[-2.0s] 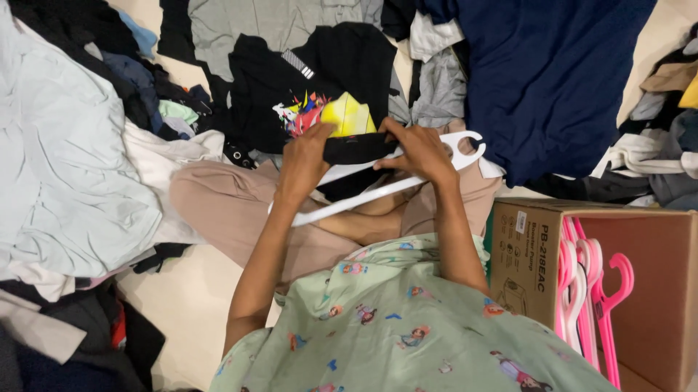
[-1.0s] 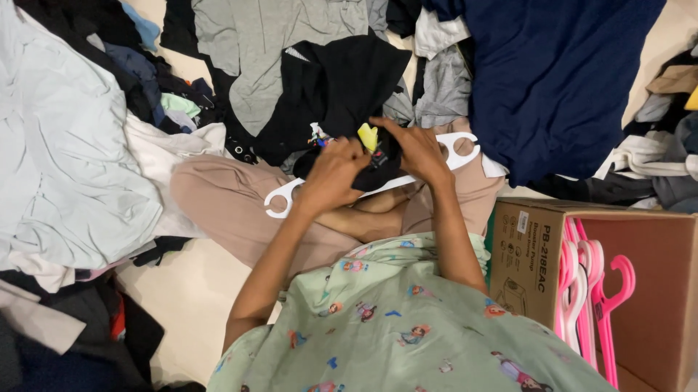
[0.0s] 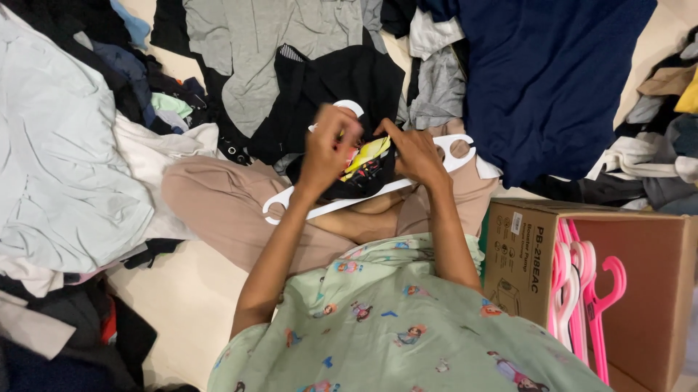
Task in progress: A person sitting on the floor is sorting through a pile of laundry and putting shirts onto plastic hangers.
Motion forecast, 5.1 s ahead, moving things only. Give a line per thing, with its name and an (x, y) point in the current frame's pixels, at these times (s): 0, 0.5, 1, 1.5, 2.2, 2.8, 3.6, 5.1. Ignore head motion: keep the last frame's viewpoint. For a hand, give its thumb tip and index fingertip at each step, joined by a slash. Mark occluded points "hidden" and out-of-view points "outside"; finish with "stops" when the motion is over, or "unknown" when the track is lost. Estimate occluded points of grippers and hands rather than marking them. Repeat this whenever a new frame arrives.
black graphic T-shirt: (344, 125) (347, 139) (400, 99) (369, 107) (366, 134) (370, 129) (314, 114) (298, 122)
white plastic hanger: (369, 187) (371, 185) (339, 148) (314, 129) (327, 116) (331, 127) (374, 107) (331, 107)
left hand: (355, 126)/(353, 129) (341, 109)/(342, 107) (290, 88)/(300, 93) (297, 70)/(308, 74) (309, 91)/(310, 98) (335, 129)/(329, 134) (240, 77)/(253, 66) (294, 89)/(290, 106)
right hand: (392, 159)/(378, 125) (394, 150)/(383, 128) (504, 105)/(506, 94) (432, 129)/(444, 92) (346, 136)/(339, 111) (353, 139)/(347, 123) (382, 129)/(387, 129) (358, 119)/(360, 115)

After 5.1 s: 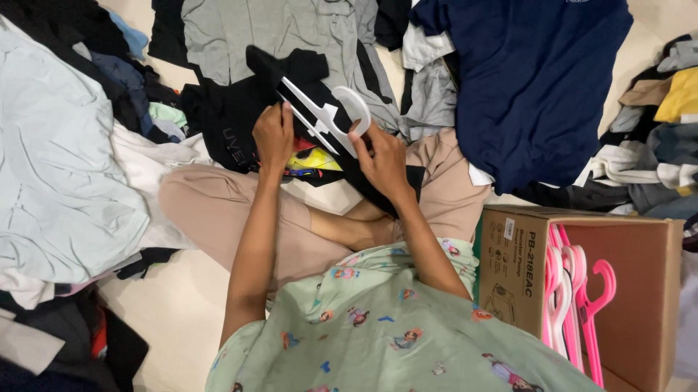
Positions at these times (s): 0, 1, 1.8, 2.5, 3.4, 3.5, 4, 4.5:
black graphic T-shirt: (294, 136) (305, 133) (316, 151) (316, 149) (315, 153) (316, 149) (313, 151) (309, 145)
white plastic hanger: (327, 122) (359, 113) (318, 114) (309, 122) (330, 116) (329, 108) (342, 120) (377, 116)
left hand: (290, 105)/(286, 120) (260, 91)/(259, 69) (279, 110)/(267, 112) (267, 106)/(251, 117) (295, 110)/(277, 115) (285, 107)/(271, 113) (304, 114)/(293, 113) (217, 101)/(223, 116)
right hand: (353, 133)/(355, 129) (385, 123)/(385, 121) (421, 117)/(416, 143) (439, 111)/(436, 123) (410, 106)/(401, 99) (404, 112)/(393, 100) (371, 130)/(367, 119) (403, 120)/(398, 117)

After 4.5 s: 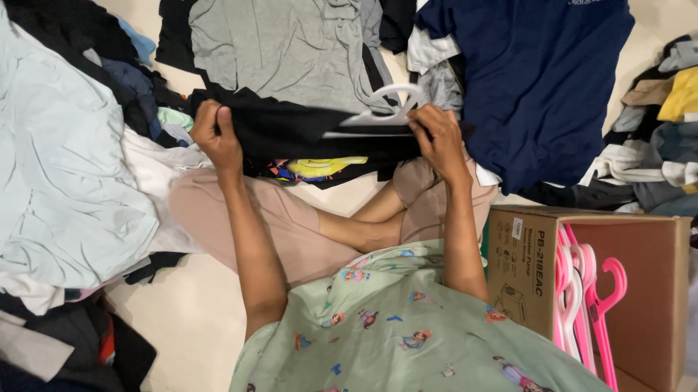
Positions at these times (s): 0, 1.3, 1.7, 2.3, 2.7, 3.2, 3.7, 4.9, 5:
black graphic T-shirt: (316, 147) (333, 86) (321, 105) (344, 131) (348, 146) (351, 132) (299, 90) (521, 48) (527, 43)
white plastic hanger: (384, 118) (328, 6) (334, 24) (342, 46) (358, 77) (326, 57) outside outside outside
left hand: (226, 105)/(232, 120) (242, 13)/(221, 13) outside (281, 48)/(270, 56) (254, 80)/(240, 97) (271, 71)/(253, 72) outside outside outside
right hand: (409, 121)/(404, 118) (350, 131)/(362, 104) (424, 150)/(418, 139) (406, 73)/(420, 37) (386, 69)/(404, 69) (444, 52)/(483, 5) (340, 195)/(331, 180) (583, 164)/(582, 152) (577, 174)/(579, 149)

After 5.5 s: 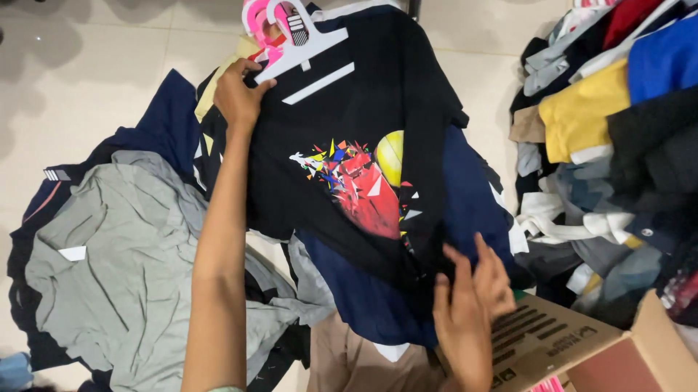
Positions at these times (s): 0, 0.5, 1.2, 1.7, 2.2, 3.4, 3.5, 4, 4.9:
left hand: (275, 80)/(258, 67) (302, 99)/(281, 70) (304, 136)/(273, 124) (300, 114)/(258, 90) (391, 282)/(397, 251) (330, 259)/(337, 257) (328, 259)/(334, 257) (385, 300)/(393, 295) (422, 253)/(412, 234)
right hand: (444, 280)/(441, 253) (376, 251)/(398, 218) (344, 131)/(353, 114) (342, 62)/(317, 23) (372, 124)/(374, 106) (442, 164)/(463, 140) (458, 157)/(478, 135) (460, 200)/(458, 199) (475, 200)/(463, 167)

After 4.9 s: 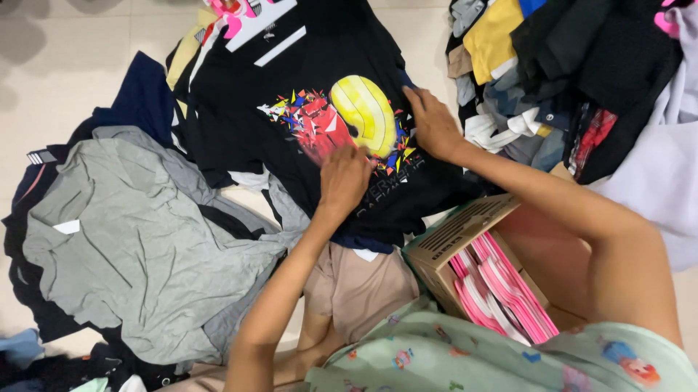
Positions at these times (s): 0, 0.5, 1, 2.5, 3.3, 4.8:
pink plastic hanger: hidden hidden hidden (467, 329) (258, 296) (263, 308)
gray T-shirt: (142, 245) (142, 245) (142, 245) (142, 245) (172, 272) (175, 275)
left hand: (375, 166)/(365, 153) (381, 184)/(362, 160) (512, 292)/(513, 288) (311, 280)/(312, 261) (203, 308)/(200, 311) (198, 335)/(195, 339)
right hand: (417, 123)/(401, 93) (400, 171)/(386, 158) (521, 234)/(527, 241) (475, 355)/(460, 330) (252, 272)/(254, 271) (245, 287)/(259, 285)

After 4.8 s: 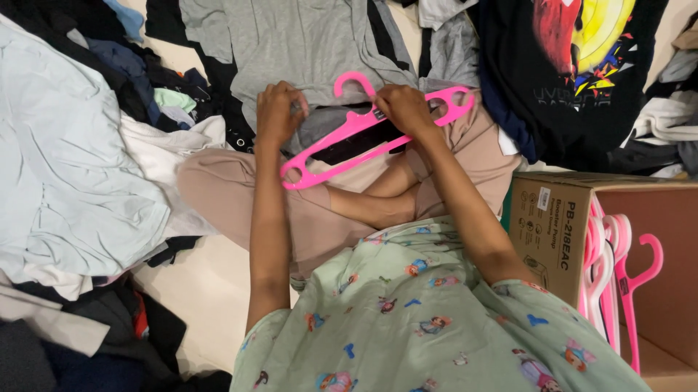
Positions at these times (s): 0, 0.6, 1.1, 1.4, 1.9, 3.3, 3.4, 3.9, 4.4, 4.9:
pink plastic hanger: (373, 128) (416, 115) (425, 119) (427, 119) (413, 107) (357, 143) (355, 143) (360, 137) (361, 137) (359, 145)
gray T-shirt: (300, 49) (312, 63) (316, 65) (312, 64) (301, 46) (301, 35) (303, 31) (304, 24) (307, 23) (308, 34)
left hand: (303, 113)/(303, 113) (341, 140)/(348, 131) (352, 133)/(355, 128) (334, 98)/(336, 97) (331, 85)/(330, 92) (374, 132)/(383, 128) (369, 129)/(381, 121) (333, 101)/(355, 97) (344, 122)/(353, 90) (353, 136)/(373, 114)
right hand: (374, 97)/(381, 106) (412, 76)/(420, 90) (439, 109)/(445, 96) (441, 104)/(462, 99) (433, 82)/(459, 77) (384, 114)/(382, 83) (384, 115)/(389, 99) (384, 120)/(396, 102) (393, 119)/(388, 85) (390, 118)/(383, 90)

